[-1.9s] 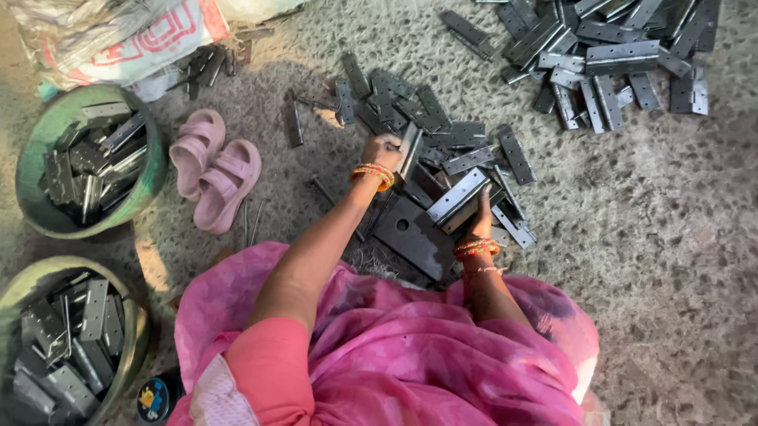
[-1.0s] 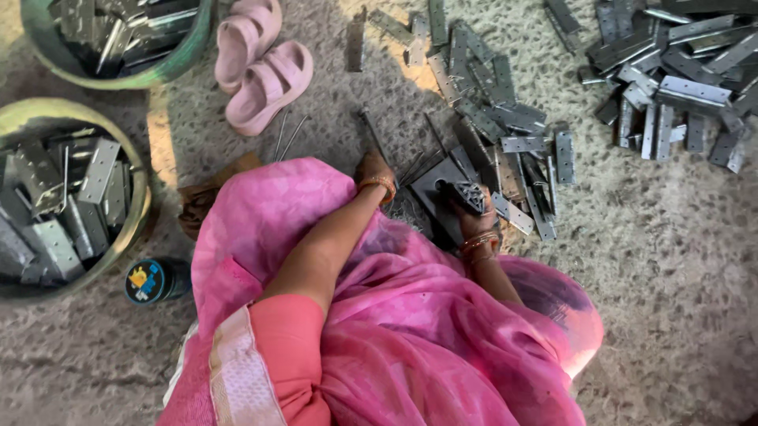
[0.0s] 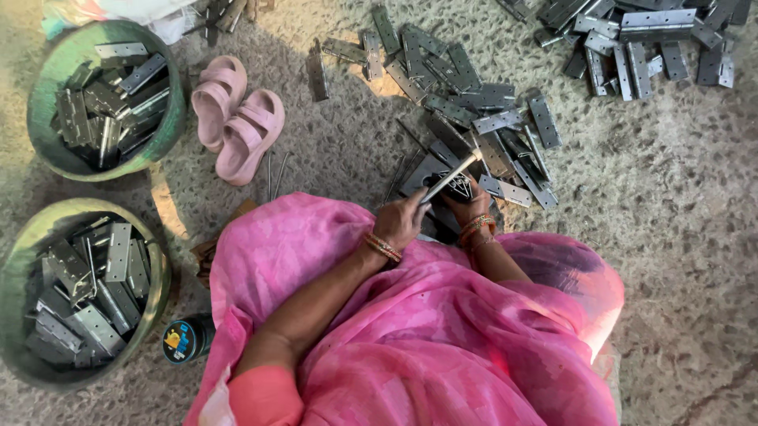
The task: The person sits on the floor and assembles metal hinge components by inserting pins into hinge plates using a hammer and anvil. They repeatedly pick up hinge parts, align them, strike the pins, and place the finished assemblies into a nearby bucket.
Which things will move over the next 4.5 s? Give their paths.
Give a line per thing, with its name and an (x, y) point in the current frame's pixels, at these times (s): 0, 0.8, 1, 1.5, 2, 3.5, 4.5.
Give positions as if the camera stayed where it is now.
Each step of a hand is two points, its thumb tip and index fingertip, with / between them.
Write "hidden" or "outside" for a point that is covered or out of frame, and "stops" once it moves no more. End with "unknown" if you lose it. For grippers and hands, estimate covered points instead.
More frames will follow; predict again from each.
small metal hammer: (450, 178) (373, 162) stops
stack of steel hinges: (454, 187) (480, 178) (475, 167) (403, 132) (113, 60) hidden hidden
left hand: (428, 204)/(426, 184) (405, 180)/(387, 176) (438, 180)/(413, 153) (398, 161)/(403, 147) (99, 54)/(116, 52) (500, 205)/(517, 182) (441, 199)/(450, 179)
right hand: (438, 190)/(450, 172) (479, 167)/(491, 174) (470, 162)/(468, 158) (401, 130)/(402, 127) (143, 46)/(145, 15) (591, 200)/(588, 190) (499, 194)/(500, 191)

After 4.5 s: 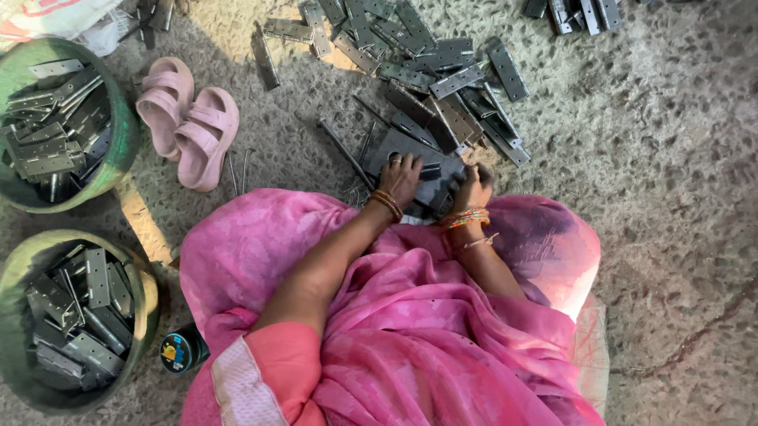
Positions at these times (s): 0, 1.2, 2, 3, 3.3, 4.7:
stack of steel hinges: (434, 189) (426, 184) (424, 187) (424, 179) stops
steel hinge: (406, 76) (406, 76) (404, 80) (402, 141) (403, 150) hidden
steel hinge: hidden hidden hidden (403, 76) (403, 76) (417, 116)
left hand: (418, 175)/(425, 152) (417, 125)/(423, 112) (414, 103)/(414, 97) (399, 147)/(394, 134) (395, 144)/(397, 132) (403, 124)/(410, 101)
right hand: (478, 161)/(479, 157) (453, 180)/(457, 168) (447, 178)/(450, 168) (449, 168)/(452, 160) (450, 170)/(453, 160) (458, 154)/(462, 160)

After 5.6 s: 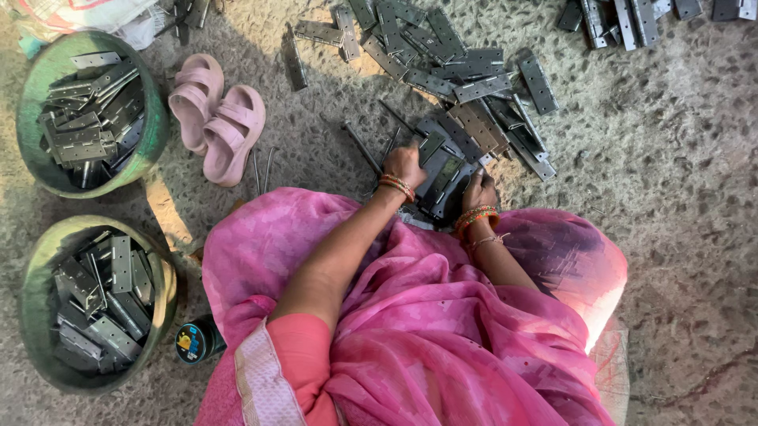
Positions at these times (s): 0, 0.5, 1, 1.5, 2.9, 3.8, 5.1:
steel hinge: (431, 84) (431, 84) (431, 84) (434, 81) (434, 133) hidden hidden
light grey steel hinge: (482, 88) (482, 88) (482, 88) (482, 88) (482, 88) (448, 80) (403, 99)
left hand: (418, 165)/(415, 151) (408, 147)/(411, 131) (444, 142)/(441, 127) (437, 79)/(443, 68) (443, 134)/(440, 114) (446, 64)/(442, 46) (416, 103)/(412, 92)

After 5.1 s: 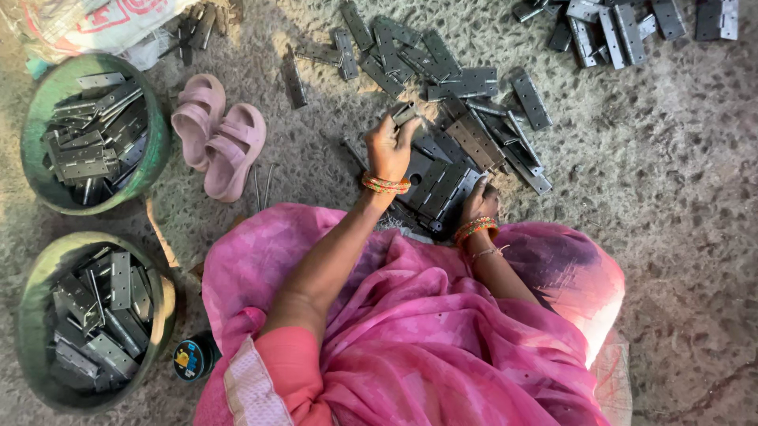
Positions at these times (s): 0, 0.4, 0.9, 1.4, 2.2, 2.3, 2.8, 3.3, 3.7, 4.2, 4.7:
stack of steel hinges: (445, 193) (448, 192) (446, 194) (444, 193) (448, 214) (448, 214) (439, 190) (456, 195) (452, 180) (465, 162) (474, 171)
light grey steel hinge: (402, 117) (406, 151) (405, 148) (393, 134) (465, 175) (462, 172) (434, 174) hidden hidden hidden hidden
left hand: (415, 121)/(410, 110) (415, 147)/(409, 144) (413, 154)/(410, 152) (403, 139)/(401, 134) (457, 193)/(456, 172) (453, 189)/(449, 173) (427, 175)/(426, 161) (437, 207)/(453, 185) (431, 174)/(426, 164) (462, 185)/(445, 162) (464, 182)/(448, 170)
right hand: (486, 170)/(486, 183) (490, 173)/(485, 183) (494, 173)/(492, 182) (498, 172)/(493, 180) (464, 172)/(464, 171) (465, 171)/(464, 166) (456, 167)/(450, 170) (496, 169)/(491, 179) (470, 168)/(473, 186) (469, 155)/(474, 176) (472, 164)/(483, 178)

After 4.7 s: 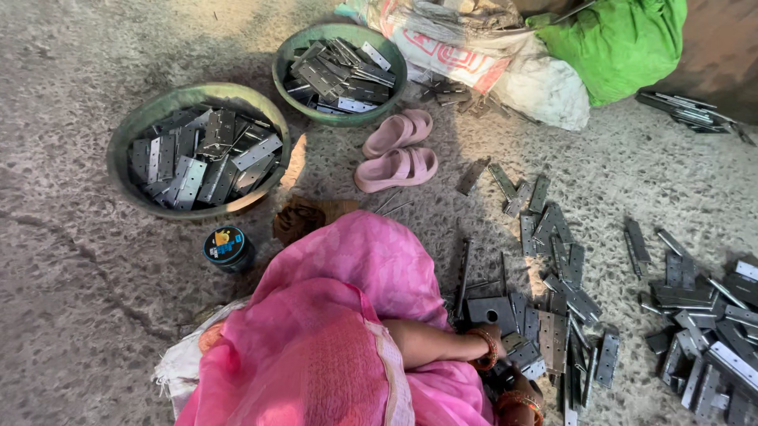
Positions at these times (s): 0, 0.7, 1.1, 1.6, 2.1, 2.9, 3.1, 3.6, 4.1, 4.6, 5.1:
stack of steel hinges: (516, 360) (474, 195) (339, 46) hidden hidden hidden hidden hidden hidden hidden hidden
steel hinge: hidden hidden hidden (509, 336) (509, 336) (510, 348) (506, 346) (485, 344) (484, 337) stops
steel hinge: hidden hidden hidden hidden hidden hidden hidden (511, 321) (512, 325) (529, 314) (495, 312)
left hand: (502, 359)/(497, 337) (464, 196)/(455, 175) (356, 53)/(329, 36) (446, 180)/(441, 164) (530, 333)/(533, 322) (532, 333)/(547, 337) (526, 337)/(524, 331) (480, 327)/(505, 335) (512, 321)/(519, 324) (514, 303)/(522, 307) (471, 308)/(492, 302)
right hand: (516, 354)/(510, 370) (471, 197)/(490, 199) (455, 150)/(473, 134) outside (590, 407)/(595, 408) (593, 408)/(598, 408) (598, 409)/(601, 409) (599, 407)/(604, 408) (598, 403)/(602, 404) (565, 372)/(569, 373) (493, 341)/(498, 343)

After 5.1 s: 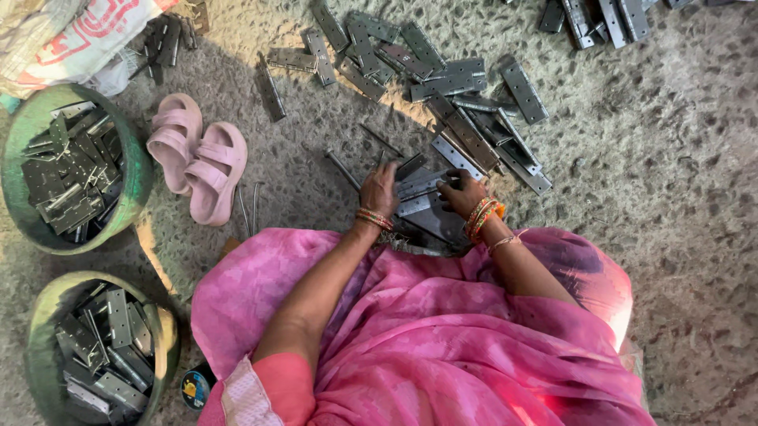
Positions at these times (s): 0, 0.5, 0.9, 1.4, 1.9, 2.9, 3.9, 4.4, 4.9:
steel hinge: (409, 167) (425, 176) (419, 199) hidden hidden hidden hidden hidden hidden
rusty brown hinge: (471, 140) (471, 140) (471, 140) (471, 140) (478, 143) (450, 152) (422, 185) hidden hidden
shiny steel hinge: (457, 157) (457, 157) (457, 157) (457, 157) (457, 157) (457, 157) (457, 157) (471, 166) (466, 165)
left hand: (393, 185)/(398, 163) (422, 186)/(416, 170) (418, 193)/(415, 180) (435, 166)/(444, 147) (471, 132)/(481, 124) (443, 182)/(441, 157) (419, 215)/(424, 187) (474, 154)/(488, 140) (457, 150)/(470, 148)
right hand: (435, 184)/(446, 174) (436, 180)/(445, 166) (439, 194)/(444, 172) (452, 178)/(460, 156) (461, 169)/(476, 154) (451, 163)/(454, 147) (550, 121)/(555, 112) (581, 128)/(587, 118) (581, 130)/(587, 121)

